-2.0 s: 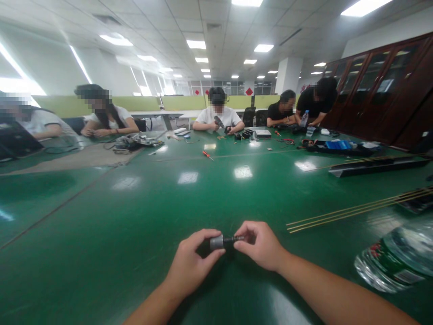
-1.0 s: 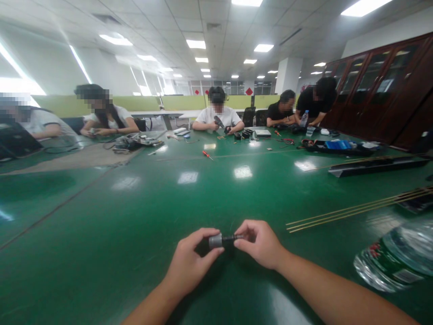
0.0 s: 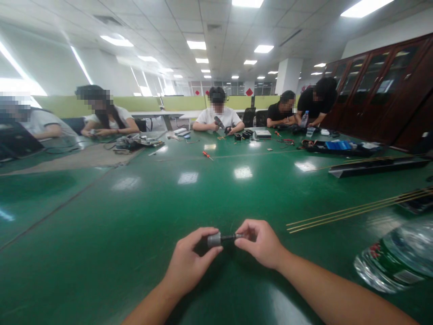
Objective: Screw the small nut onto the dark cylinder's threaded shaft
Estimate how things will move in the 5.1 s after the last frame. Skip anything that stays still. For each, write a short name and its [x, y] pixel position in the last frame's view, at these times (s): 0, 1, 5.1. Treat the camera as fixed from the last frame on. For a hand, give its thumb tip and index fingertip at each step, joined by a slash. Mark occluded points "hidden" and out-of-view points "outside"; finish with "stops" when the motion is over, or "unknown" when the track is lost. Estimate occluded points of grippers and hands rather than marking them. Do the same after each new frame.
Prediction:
right hand: [237, 242]/[238, 240] [238, 239]/[239, 237] [232, 282]/[222, 262]

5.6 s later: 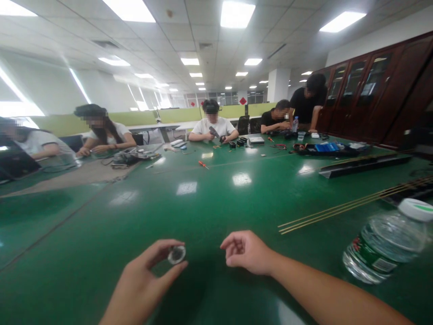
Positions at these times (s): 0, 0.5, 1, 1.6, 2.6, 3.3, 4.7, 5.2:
right hand: [226, 268]/[222, 252] [230, 265]/[225, 245] [230, 258]/[225, 248] [228, 255]/[226, 251] [228, 255]/[228, 252] [230, 255]/[229, 252] [230, 251]/[231, 250] [230, 251]/[231, 249]

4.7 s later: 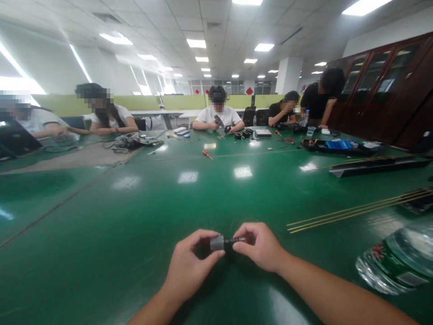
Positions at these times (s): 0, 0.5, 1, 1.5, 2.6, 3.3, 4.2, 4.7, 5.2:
left hand: [221, 251]/[218, 240] [220, 250]/[218, 239] [220, 249]/[217, 239] [220, 250]/[217, 238] [219, 248]/[216, 237] [218, 248]/[216, 236] [217, 247]/[214, 234] stops
right hand: [235, 247]/[235, 245] [235, 246]/[235, 245] [235, 246]/[235, 244] [235, 246]/[235, 244] [236, 244]/[236, 242] [236, 243]/[237, 241] [238, 241]/[239, 240] stops

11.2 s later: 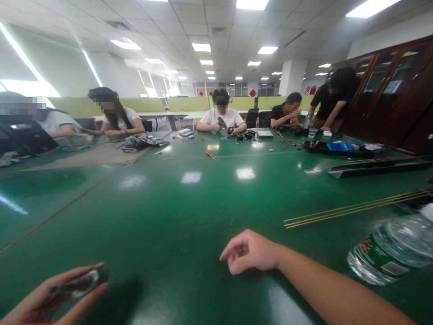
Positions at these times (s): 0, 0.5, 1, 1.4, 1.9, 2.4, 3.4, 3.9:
dark cylinder with silver collar and threaded shaft: hidden [210, 242] [214, 250] stops
right hand: [231, 278]/[221, 262] [231, 254]/[226, 228] [228, 258]/[224, 245] [228, 257]/[224, 248] [227, 259]/[225, 254] [226, 257]/[225, 253] stops

